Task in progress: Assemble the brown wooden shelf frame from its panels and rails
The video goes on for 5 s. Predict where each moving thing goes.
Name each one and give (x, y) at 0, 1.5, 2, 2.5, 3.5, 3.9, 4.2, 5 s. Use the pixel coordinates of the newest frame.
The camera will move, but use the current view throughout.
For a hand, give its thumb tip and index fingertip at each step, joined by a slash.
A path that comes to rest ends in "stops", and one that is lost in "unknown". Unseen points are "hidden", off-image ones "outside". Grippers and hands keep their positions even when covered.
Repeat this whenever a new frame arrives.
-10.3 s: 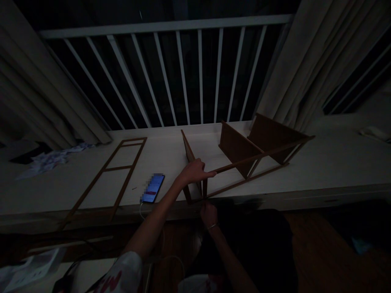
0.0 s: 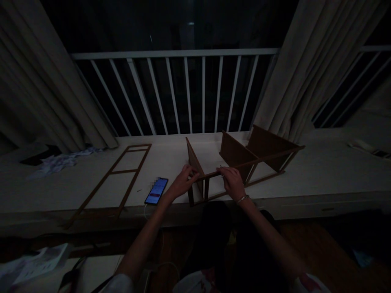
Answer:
brown wooden shelf assembly: (243, 164) (234, 163) stops
small metal hex key: (218, 169) (206, 160) stops
small dark screw: (139, 190) (139, 190) (139, 190) (139, 190) hidden hidden (174, 175) (189, 174)
right hand: (226, 177)/(218, 170) (210, 167)/(205, 164) stops

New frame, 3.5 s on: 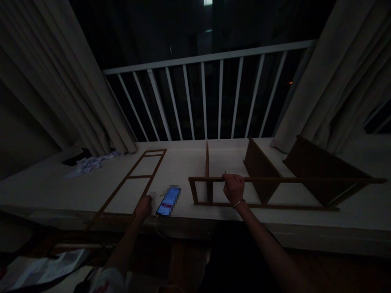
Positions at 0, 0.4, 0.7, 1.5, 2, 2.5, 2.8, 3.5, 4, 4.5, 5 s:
small dark screw: hidden hidden (188, 187) (204, 187) (204, 184) (204, 184) (205, 184) hidden hidden hidden hidden
right hand: (227, 182)/(223, 178) (228, 181)/(223, 178) (227, 181)/(223, 179) (228, 182)/(223, 178) (227, 182)/(223, 179) (224, 173)/(222, 172) (206, 166)/(214, 169) (205, 169)/(212, 175) stops

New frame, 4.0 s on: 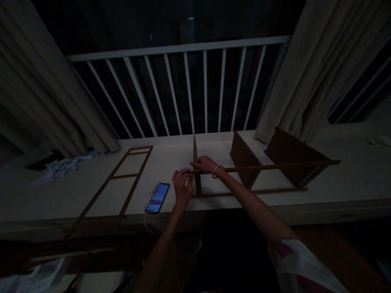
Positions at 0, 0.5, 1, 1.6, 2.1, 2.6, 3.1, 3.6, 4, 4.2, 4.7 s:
small metal hex key: hidden hidden hidden hidden (202, 162) (212, 164) (200, 190) (199, 190) (199, 188) (200, 188) (202, 206)
left hand: (192, 177)/(194, 177) (195, 176)/(193, 174) (194, 175)/(193, 175) (199, 183)/(199, 182) stops
right hand: (191, 164)/(198, 169) (191, 163)/(198, 169) (191, 164)/(198, 169) (196, 170)/(203, 174) (197, 165)/(199, 162) (215, 162)/(209, 162) (209, 192)/(203, 189) (204, 193)/(201, 199) (203, 191)/(201, 196) (203, 191)/(201, 196) (203, 203)/(201, 209)

